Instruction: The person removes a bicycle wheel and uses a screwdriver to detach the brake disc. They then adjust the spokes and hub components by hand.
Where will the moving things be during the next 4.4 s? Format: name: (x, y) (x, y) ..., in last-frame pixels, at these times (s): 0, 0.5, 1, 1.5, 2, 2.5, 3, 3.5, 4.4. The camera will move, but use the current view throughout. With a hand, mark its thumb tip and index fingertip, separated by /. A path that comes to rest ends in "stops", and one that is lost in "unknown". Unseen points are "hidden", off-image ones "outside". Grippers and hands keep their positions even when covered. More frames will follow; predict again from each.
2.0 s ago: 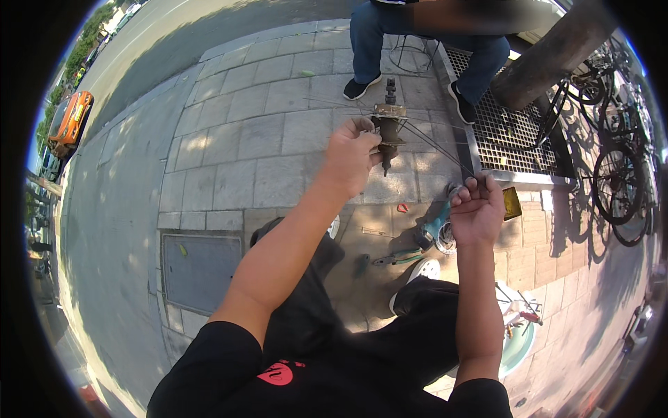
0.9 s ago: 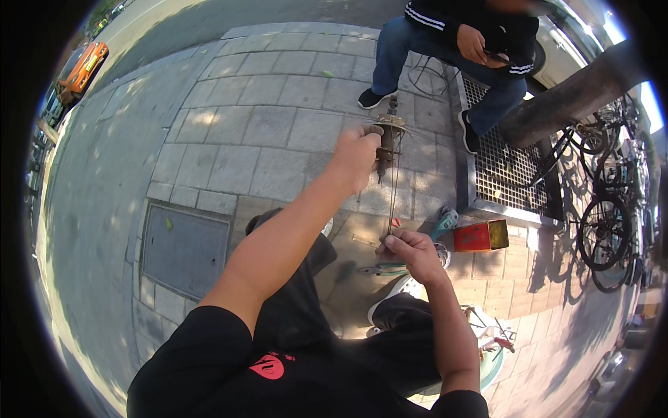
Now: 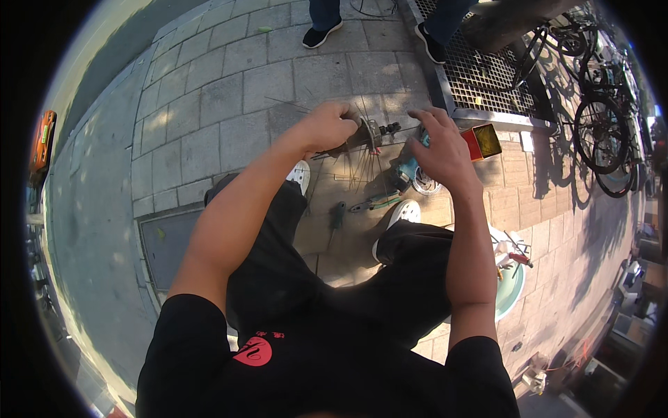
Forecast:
metal bicycle hub with loose spokes: (362, 135) (343, 150) (321, 154) (303, 119) (328, 106) (316, 103) (325, 95) (337, 105) (354, 127)
left hand: (351, 130)/(357, 130) (332, 141)/(338, 141) (307, 142)/(317, 143) (291, 111)/(299, 110) (313, 96)/(319, 92) (305, 95)/(309, 95) (312, 92)/(317, 89) (327, 101)/(329, 98) (345, 123)/(348, 116)
right hand: (412, 138)/(416, 115) (401, 165)/(394, 152) (413, 174)/(412, 183) (425, 182)/(429, 175) (369, 156)/(371, 150) (473, 130)/(465, 131) (479, 111)/(469, 110) (475, 99)/(465, 95) (439, 86)/(431, 89)

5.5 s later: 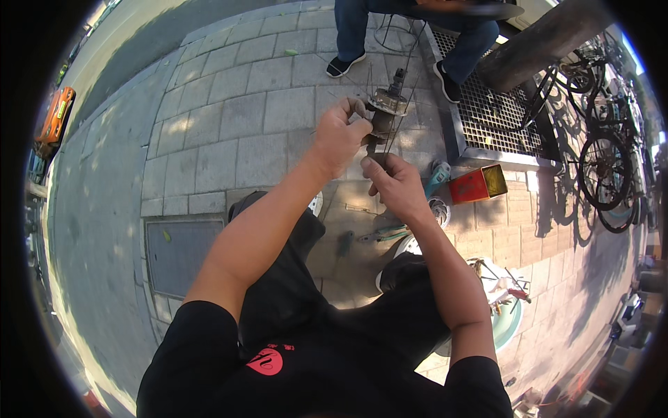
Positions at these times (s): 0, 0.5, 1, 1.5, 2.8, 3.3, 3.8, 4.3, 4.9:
metal bicycle hub with loose spokes: (385, 113) (346, 89) (374, 114) (373, 102) (389, 110) (393, 115) (404, 136) (391, 112) (404, 130)
left hand: (368, 124)/(365, 113) (334, 99)/(329, 90) (356, 118)/(356, 103) (359, 116)/(354, 104) (374, 122)/(358, 113) (377, 123)/(361, 116) (390, 144)/(376, 130) (376, 115)/(367, 108) (393, 138)/(378, 127)
right hand: (364, 161)/(365, 171) (367, 235)/(375, 243) (422, 143)/(406, 135) (455, 141)/(443, 135) (439, 99)/(443, 92) (460, 94)/(453, 94) (480, 95)/(467, 97) (420, 115)/(427, 112) (469, 89)/(456, 88)

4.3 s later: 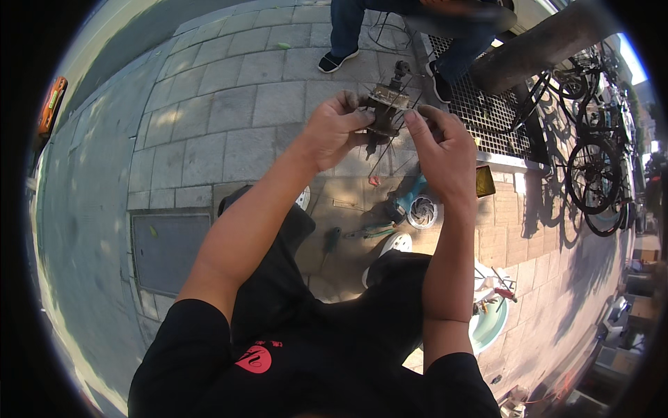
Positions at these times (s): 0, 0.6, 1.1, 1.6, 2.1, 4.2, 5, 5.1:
metal bicycle hub with loose spokes: (386, 111) (399, 129) (398, 117) (399, 106) (382, 85) (358, 101) (376, 114) (377, 119)
left hand: (371, 112)/(362, 105) (387, 136)/(372, 125) (385, 126)/(370, 114) (384, 116)/(366, 105) (370, 98)/(351, 92) (358, 116)/(363, 87) (379, 135)/(360, 104) (382, 139)/(362, 107)
right hand: (415, 115)/(422, 112) (468, 93)/(453, 90) (434, 104)/(435, 100) (408, 121)/(413, 132) (368, 171)/(377, 177) (393, 145)/(394, 134) (424, 126)/(426, 118) (425, 131)/(427, 120)

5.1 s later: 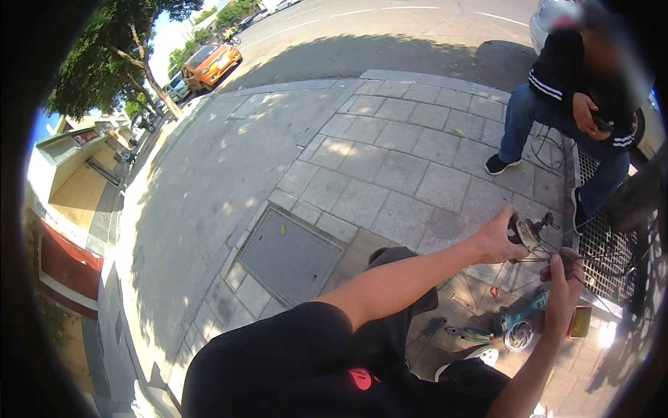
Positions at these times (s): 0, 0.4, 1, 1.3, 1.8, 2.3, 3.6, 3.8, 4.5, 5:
metal bicycle hub with loose spokes: (523, 235) (516, 228) (505, 226) (511, 235) (513, 235) (524, 242) (494, 193) (504, 206) (525, 252) (523, 240)
left hand: (521, 254)/(515, 220) (524, 240)/(516, 217) (516, 224)/(507, 220) (523, 243)/(510, 225) (522, 249)/(514, 228) (521, 260)/(515, 226) (500, 196)/(499, 181) (507, 210)/(506, 194) (522, 261)/(528, 238) (519, 249)/(523, 221)
right hand: (555, 256)/(559, 247) (593, 255)/(583, 248) (581, 251)/(579, 240) (582, 244)/(578, 235) (574, 242)/(565, 241) (572, 238)/(565, 236) (481, 313)/(485, 315) (507, 282)/(507, 283) (573, 242)/(566, 242) (546, 249)/(546, 253)

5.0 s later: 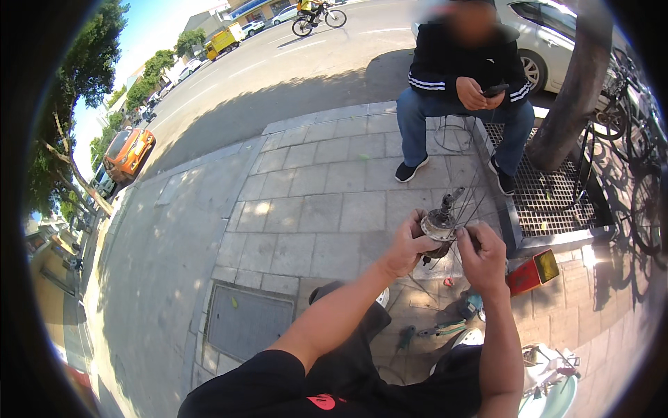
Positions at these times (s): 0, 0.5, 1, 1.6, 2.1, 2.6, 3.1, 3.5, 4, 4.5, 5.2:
metal bicycle hub with loose spokes: (438, 232) (422, 217) (409, 212) (443, 235) (443, 240) (436, 225) (431, 220) (411, 210) (439, 238) (442, 246) (449, 238)
left hand: (437, 241)/(434, 215) (421, 224)/(425, 201) (404, 215)/(420, 199) (440, 243)/(435, 224) (442, 249)/(441, 226) (439, 235)/(431, 215) (435, 230)/(424, 209) (415, 215)/(412, 196) (431, 246)/(446, 229) (440, 259)/(446, 231) (450, 251)/(442, 225)
right hand: (463, 231)/(465, 234) (432, 255)/(434, 255) (436, 283)/(441, 281) (472, 209)/(468, 213) (475, 219)/(469, 221) (447, 253)/(452, 255) (431, 264)/(435, 263) (430, 319)/(442, 317) (498, 200)/(488, 197) (488, 212)/(483, 211) (485, 221)/(485, 218)

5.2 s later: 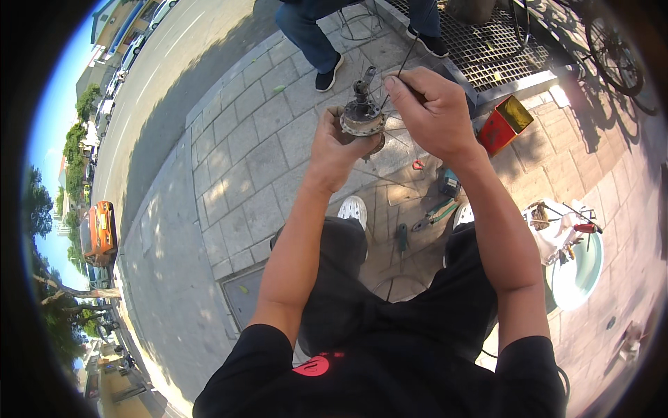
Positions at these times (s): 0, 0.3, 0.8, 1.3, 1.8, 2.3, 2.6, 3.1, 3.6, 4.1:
metal bicycle hub with loose spokes: (363, 125) (359, 121) (327, 109) (343, 108) (366, 124) (375, 132) (366, 129) (344, 117) (342, 121) (337, 120)
left hand: (377, 138)/(356, 115) (371, 134)/(359, 114) (336, 112)/(328, 105) (345, 117)/(335, 105) (374, 136)/(360, 120) (379, 146)/(368, 127) (369, 141)/(360, 124) (348, 124)/(340, 109) (346, 129)/(342, 111) (343, 128)/(339, 111)
right hand: (390, 87)/(392, 84) (390, 92)/(391, 92) (386, 158)/(388, 161) (372, 163)/(377, 158) (384, 123)/(387, 121) (413, 88)/(416, 97) (471, 62)/(474, 72) (394, 124)/(386, 140) (406, 110)/(401, 117) (386, 124)/(387, 118)

